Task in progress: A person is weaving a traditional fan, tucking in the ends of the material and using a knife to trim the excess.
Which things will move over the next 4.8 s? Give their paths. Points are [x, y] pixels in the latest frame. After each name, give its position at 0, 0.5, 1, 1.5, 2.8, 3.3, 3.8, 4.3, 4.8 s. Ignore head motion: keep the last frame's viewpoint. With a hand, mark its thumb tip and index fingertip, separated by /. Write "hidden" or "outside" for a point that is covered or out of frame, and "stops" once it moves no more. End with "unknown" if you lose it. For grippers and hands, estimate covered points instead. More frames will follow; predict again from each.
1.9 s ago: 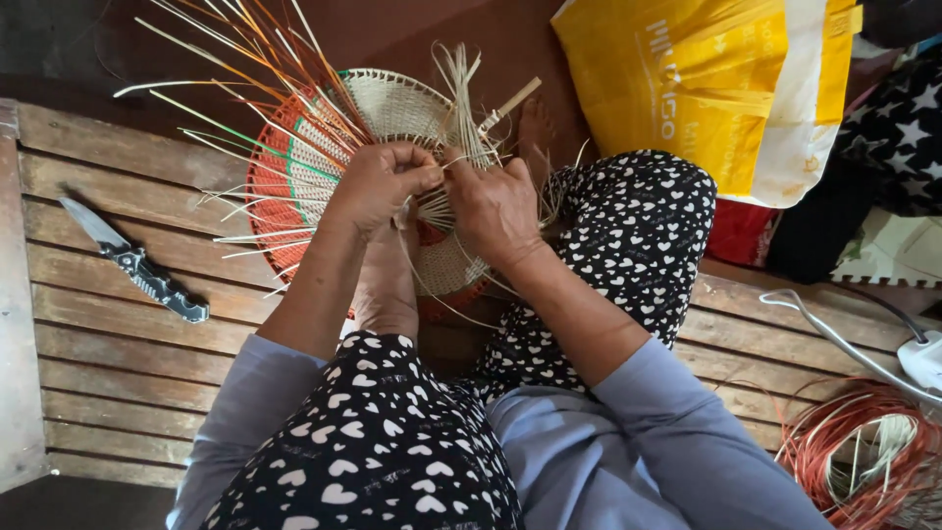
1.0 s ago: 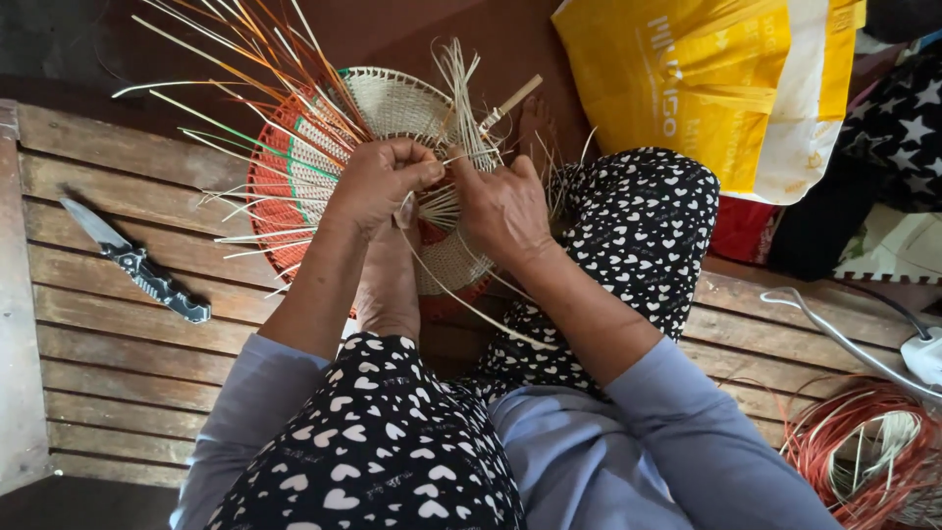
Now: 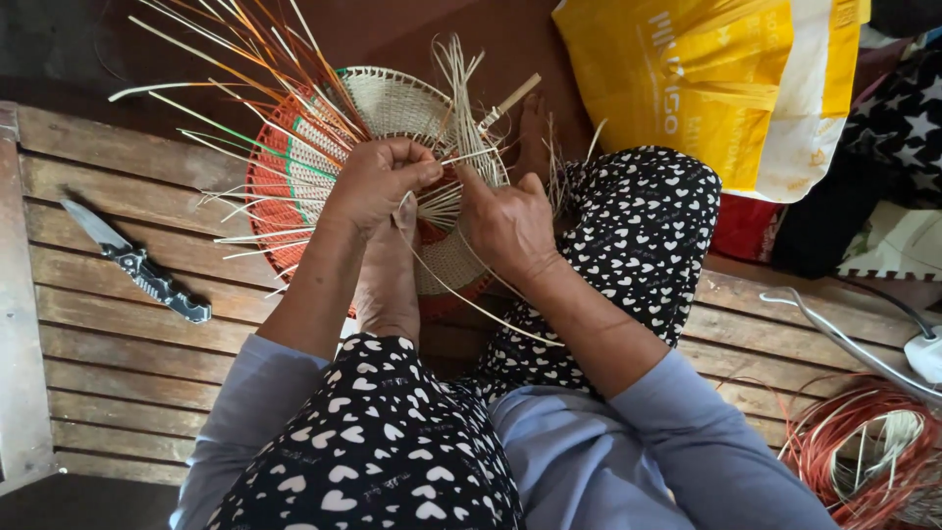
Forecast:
left hand: [438, 175]/[433, 166] [432, 178]/[430, 173] [421, 177]/[420, 175] [420, 177]/[419, 172] [430, 187]/[420, 185] [433, 178]/[429, 176] stops
right hand: [473, 194]/[460, 167] [485, 218]/[476, 209] [468, 178]/[472, 141] [466, 198]/[462, 154] [466, 187]/[471, 142] [473, 177]/[475, 168] [452, 179]/[459, 163] [451, 173]/[462, 163] [449, 168]/[464, 164]

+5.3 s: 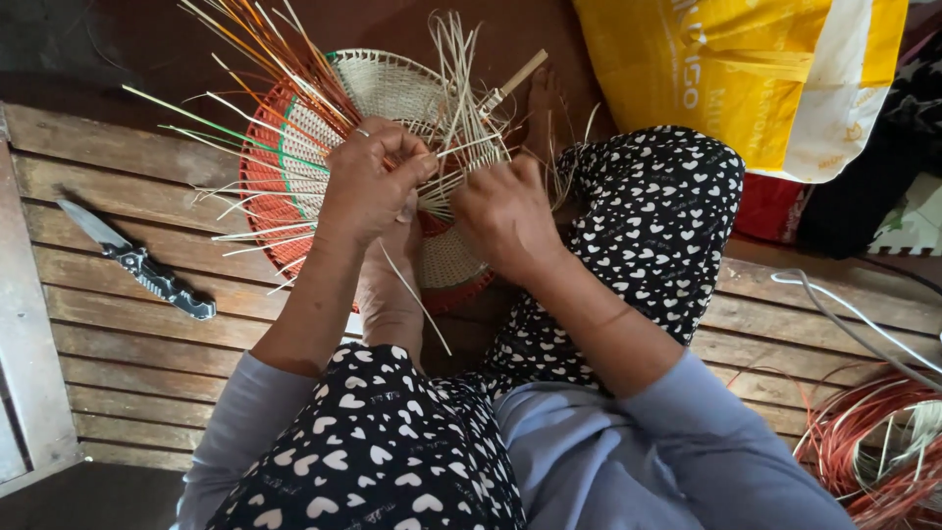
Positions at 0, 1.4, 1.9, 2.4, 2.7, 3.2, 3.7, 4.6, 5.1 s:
left hand: [427, 164]/[422, 164] [418, 181]/[411, 181] [318, 211]/[306, 205] [325, 258]/[327, 246] [370, 171]/[359, 183] [442, 112]/[453, 103] [456, 149]/[457, 134] [447, 142]/[443, 134] [449, 147]/[444, 141]
right hand: [454, 202]/[465, 208] [497, 130]/[491, 127] [488, 129]/[488, 131] [485, 133]/[485, 135] [509, 176]/[506, 131] [458, 193]/[461, 194] [494, 42]/[515, 16] [469, 165]/[492, 159] [433, 108]/[462, 104]

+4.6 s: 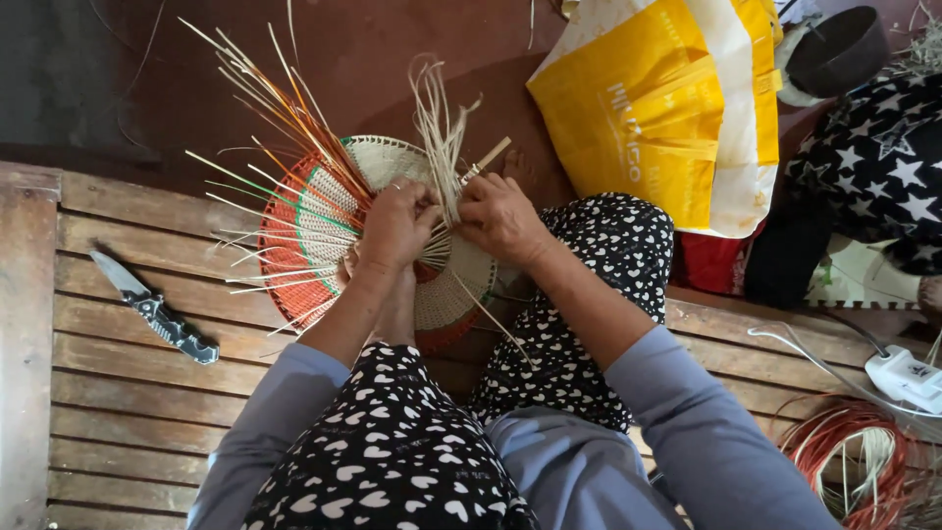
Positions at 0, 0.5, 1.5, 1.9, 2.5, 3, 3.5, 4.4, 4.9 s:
left hand: [436, 214]/[433, 207] [438, 217]/[433, 213] [437, 221]/[428, 202] [450, 217]/[429, 193] [434, 225]/[438, 205] [459, 212]/[448, 195] [430, 218]/[423, 191] [440, 225]/[433, 212] [448, 201]/[436, 200]
right hand: [454, 231]/[473, 226] [426, 187]/[448, 184] [447, 214]/[464, 206] [449, 215]/[473, 202] [460, 229]/[472, 218] [451, 205]/[461, 197] [462, 230]/[472, 212] [460, 199]/[469, 194] [467, 220]/[469, 210]

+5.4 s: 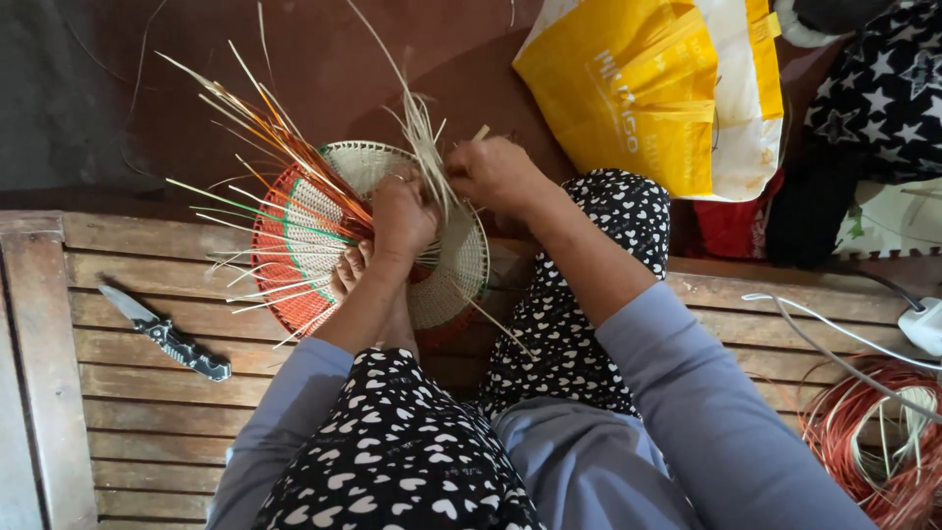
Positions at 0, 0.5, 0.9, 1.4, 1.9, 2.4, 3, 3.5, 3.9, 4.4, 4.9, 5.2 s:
left hand: [436, 202]/[428, 187] [448, 200]/[429, 192] [447, 201]/[432, 197] [442, 210]/[424, 209] [445, 200]/[427, 198] [436, 200]/[420, 193] [450, 183]/[425, 188] [434, 185]/[428, 193] [468, 221]/[468, 222] [438, 143]/[440, 147] [399, 112]/[411, 126] [439, 191]/[428, 196]
right hand: [449, 188]/[456, 180] [457, 184]/[466, 176] [452, 182]/[461, 183] [455, 187]/[457, 188] [472, 195]/[458, 187] [467, 232]/[456, 207] [518, 72]/[495, 66] [485, 157]/[485, 151] [452, 188]/[450, 178] [446, 220]/[450, 218] [455, 229]/[456, 230] [488, 185]/[483, 184]

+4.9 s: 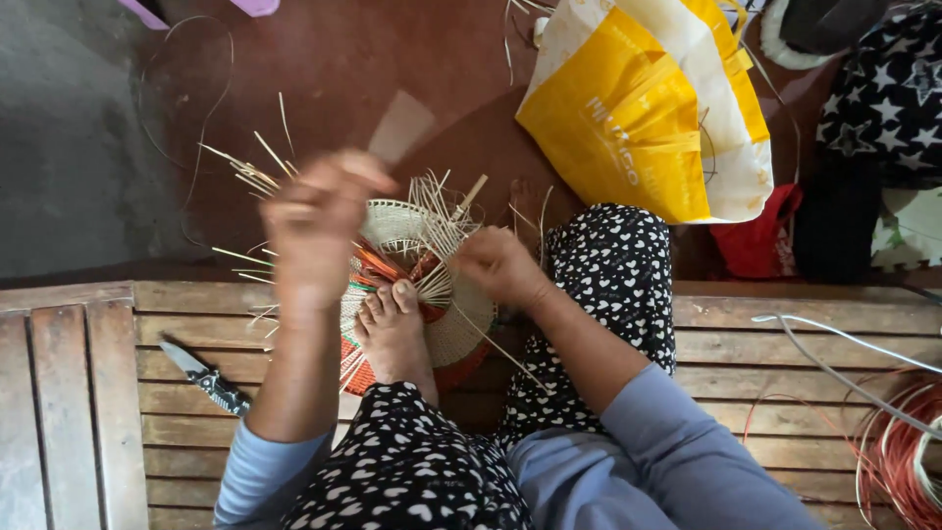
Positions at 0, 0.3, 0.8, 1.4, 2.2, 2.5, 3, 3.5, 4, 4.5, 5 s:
left hand: [376, 171]/[387, 181] [437, 230]/[429, 235] [437, 237]/[429, 245] [413, 207]/[427, 186] [451, 241]/[451, 232] [448, 237]/[449, 229] [447, 240]/[455, 232] [446, 252]/[458, 243] [457, 232]/[447, 230] [444, 233]/[440, 233] [431, 218]/[423, 212]
right hand: [456, 264]/[457, 265] [489, 219]/[485, 218] [470, 228]/[471, 237] [581, 147]/[564, 150] [453, 213]/[453, 228] [453, 217]/[447, 223] [461, 215]/[459, 230] [454, 217]/[447, 224] [475, 206]/[473, 214] [463, 213]/[458, 215] [449, 228]/[455, 222]

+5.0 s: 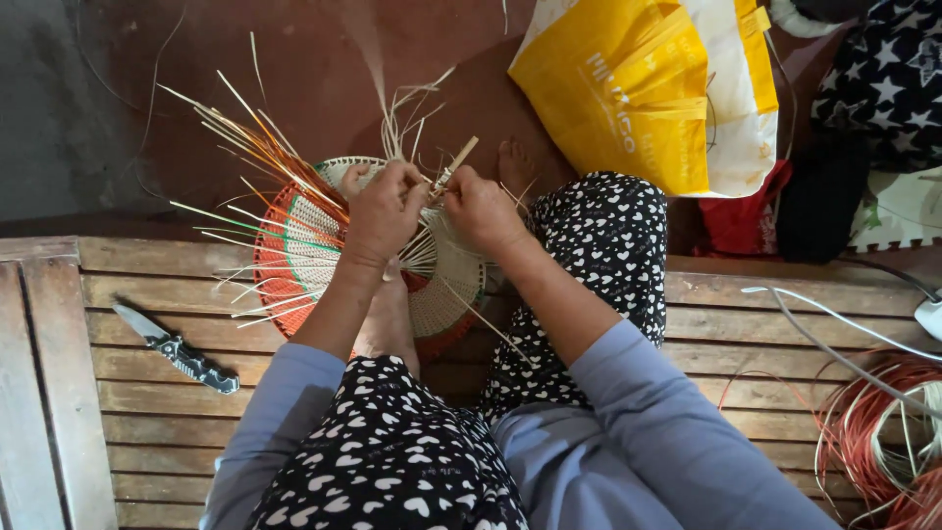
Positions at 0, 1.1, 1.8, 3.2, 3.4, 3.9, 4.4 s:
left hand: [427, 186]/[419, 180] [434, 192]/[441, 186] [440, 210]/[438, 204] [444, 199]/[448, 185] [442, 206]/[445, 196] [420, 241]/[413, 233] [360, 220]/[371, 221]
right hand: [444, 199]/[451, 192] [564, 97]/[570, 94] [450, 196]/[451, 191] [441, 116]/[446, 68] [398, 178]/[394, 158] [452, 197]/[452, 193] [443, 192]/[445, 195]

